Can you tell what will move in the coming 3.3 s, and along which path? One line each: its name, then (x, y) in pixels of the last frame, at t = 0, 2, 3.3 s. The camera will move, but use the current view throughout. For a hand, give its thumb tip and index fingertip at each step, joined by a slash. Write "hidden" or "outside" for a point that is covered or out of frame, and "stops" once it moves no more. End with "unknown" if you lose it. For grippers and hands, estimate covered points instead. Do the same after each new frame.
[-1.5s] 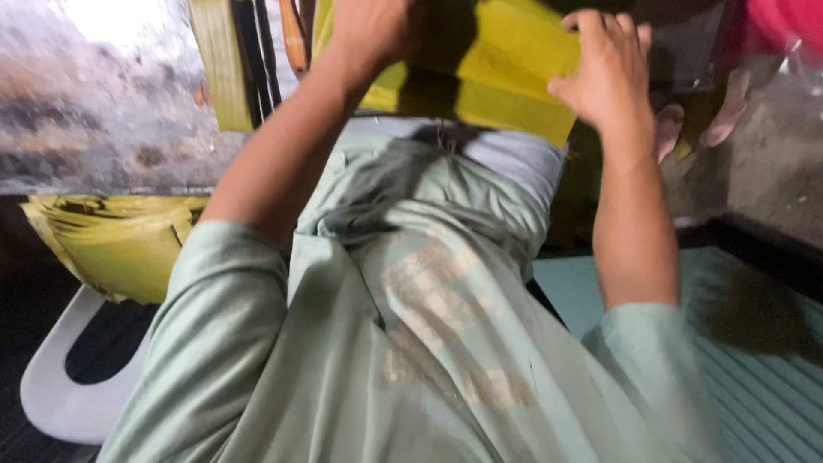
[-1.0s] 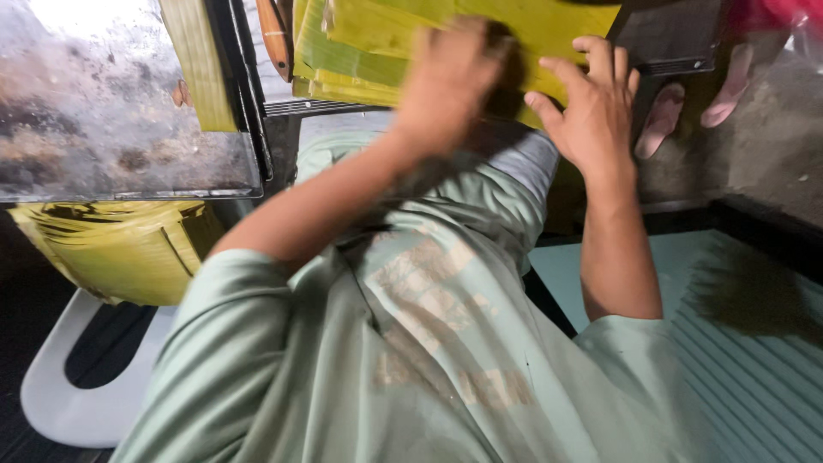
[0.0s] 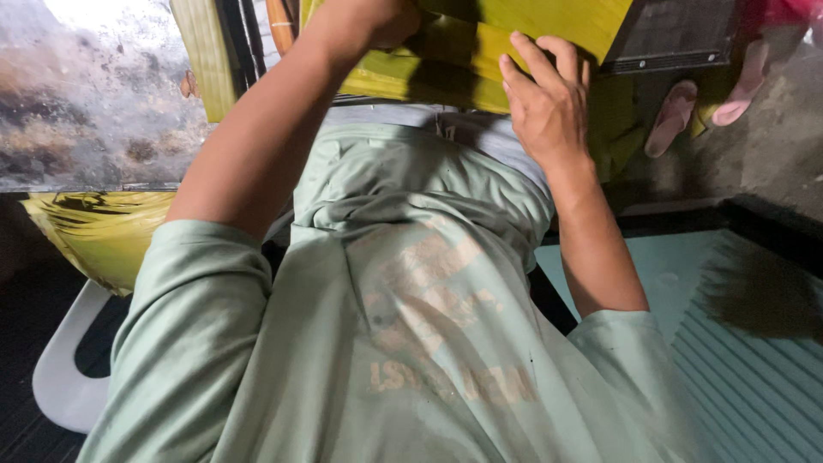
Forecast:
banana leaf wrap: (457, 45) (163, 85) (173, 52)
wooden-handled brush: (280, 26) (280, 26) (380, 9)
left hand: (430, 14)/(414, 13) (143, 69)/(134, 79) (341, 60)/(340, 36)
right hand: (511, 89)/(505, 66) (483, 127)/(479, 114) (490, 105)/(493, 98)

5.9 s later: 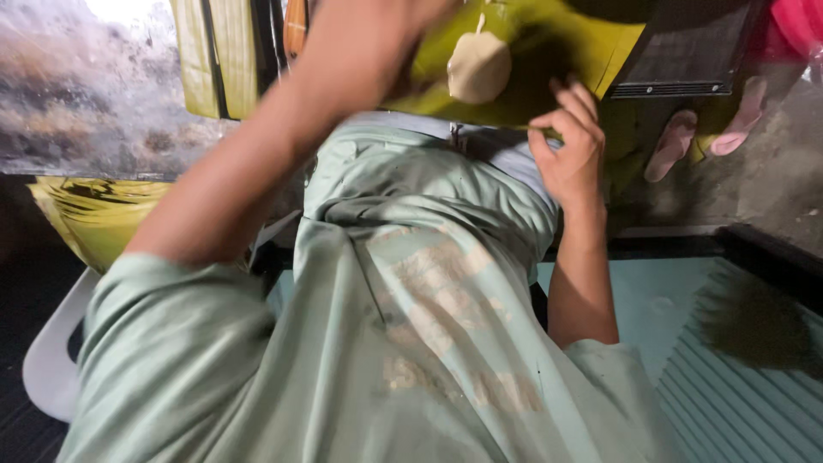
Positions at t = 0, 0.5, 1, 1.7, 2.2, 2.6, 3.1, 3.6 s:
banana leaf wrap: (521, 62) (486, 46) (493, 50) (493, 39) (494, 38) (511, 38) (509, 60) (507, 45)
right hand: (535, 127)/(539, 123) (578, 42)/(593, 6) (575, 77)/(568, 57) (543, 72)/(546, 49) (545, 73)/(545, 50) (544, 77)/(545, 60) (529, 95)/(537, 75) (532, 93)/(533, 80)

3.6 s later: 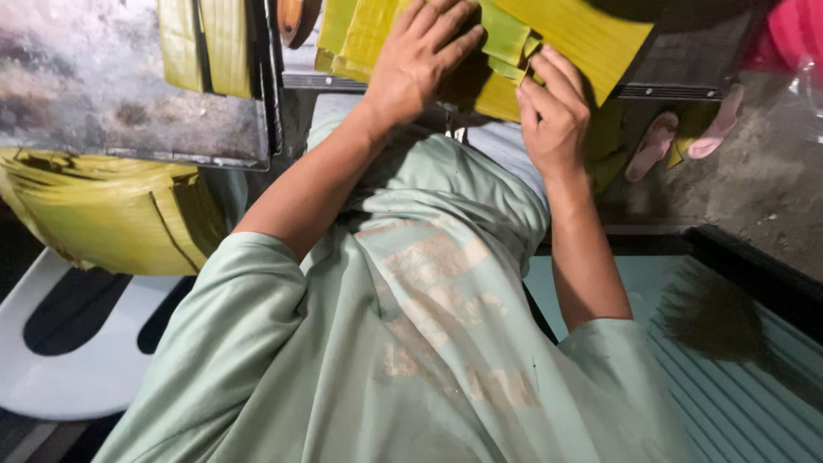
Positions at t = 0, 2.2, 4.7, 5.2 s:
banana leaf wrap: (499, 39) (201, 15) stops
banana leaf wrap: (592, 36) (592, 36) (496, 27) (467, 30)
left hand: (455, 66)/(476, 29) (375, 4)/outside unknown
right hand: (522, 89)/(524, 76) (527, 106)/(526, 99) (530, 87)/(535, 83) (556, 48)/(570, 33)

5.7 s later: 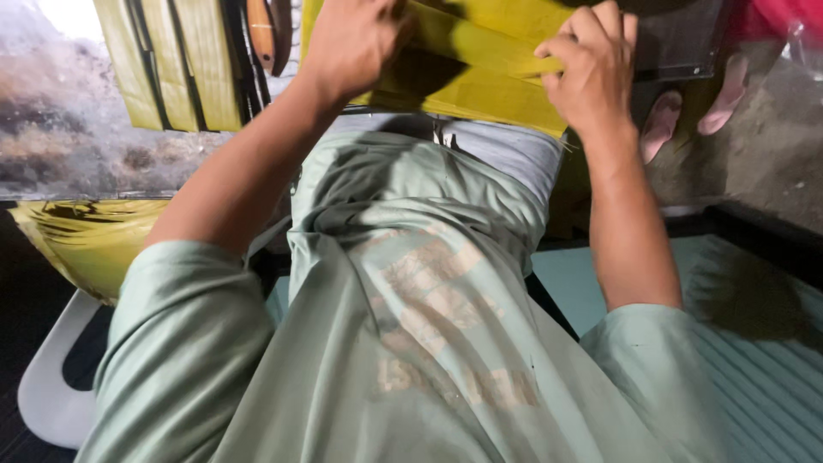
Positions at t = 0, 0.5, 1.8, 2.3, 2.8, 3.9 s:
banana leaf wrap: (213, 62) (213, 62) (213, 62) (131, 59) (3, 55) (76, 60)
banana leaf wrap: (469, 45) (463, 75) (463, 78) (39, 84) (2, 110) (119, 62)
left hand: (391, 44)/(401, 30) (531, 141)/(538, 43) (409, 73)/(419, 27) (86, 112)/(77, 94) (51, 78)/(26, 51) outside
right hand: (559, 74)/(550, 58) (536, 94)/(562, 78) (515, 57)/(510, 36) outside (86, 45)/(75, 30) (476, 133)/(478, 119)

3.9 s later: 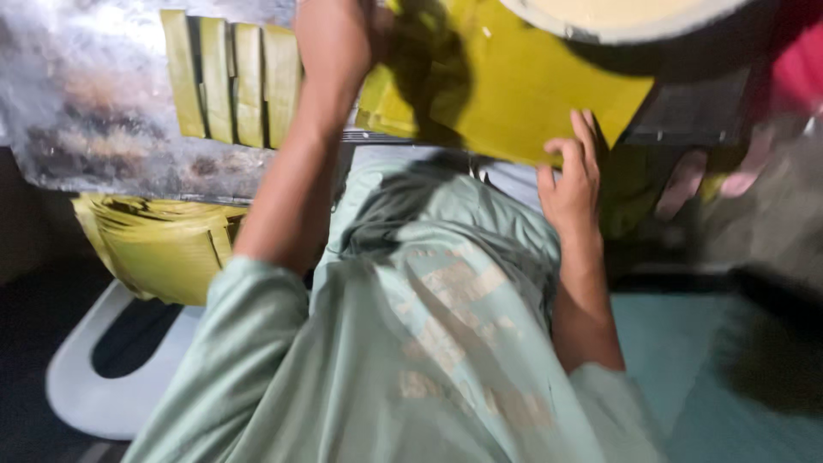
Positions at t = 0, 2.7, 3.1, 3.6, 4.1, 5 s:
banana leaf wrap: (527, 84) (547, 93) (487, 65) (497, 75) (481, 82) (485, 73)
left hand: outside (483, 110)/(495, 49) (421, 40)/(431, 13) (438, 87)/(450, 57) (541, 155)/(545, 62) (459, 40)/(459, 32)
right hand: (545, 158)/(550, 145) (534, 157)/(539, 147) (567, 90)/(577, 62) (559, 114)/(557, 96) (550, 112)/(561, 96) (527, 109)/(528, 89)

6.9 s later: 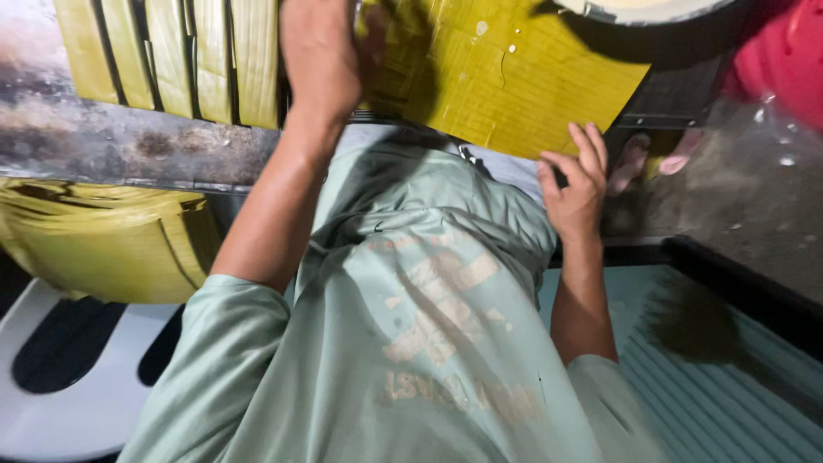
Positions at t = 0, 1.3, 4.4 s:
banana leaf wrap: (527, 80) (527, 80) (484, 61)
left hand: (385, 21)/(385, 5) (408, 49)/(416, 5) (426, 27)/(416, 2)
right hand: (541, 164)/(547, 153) (544, 149)/(561, 139) (563, 71)/(585, 31)

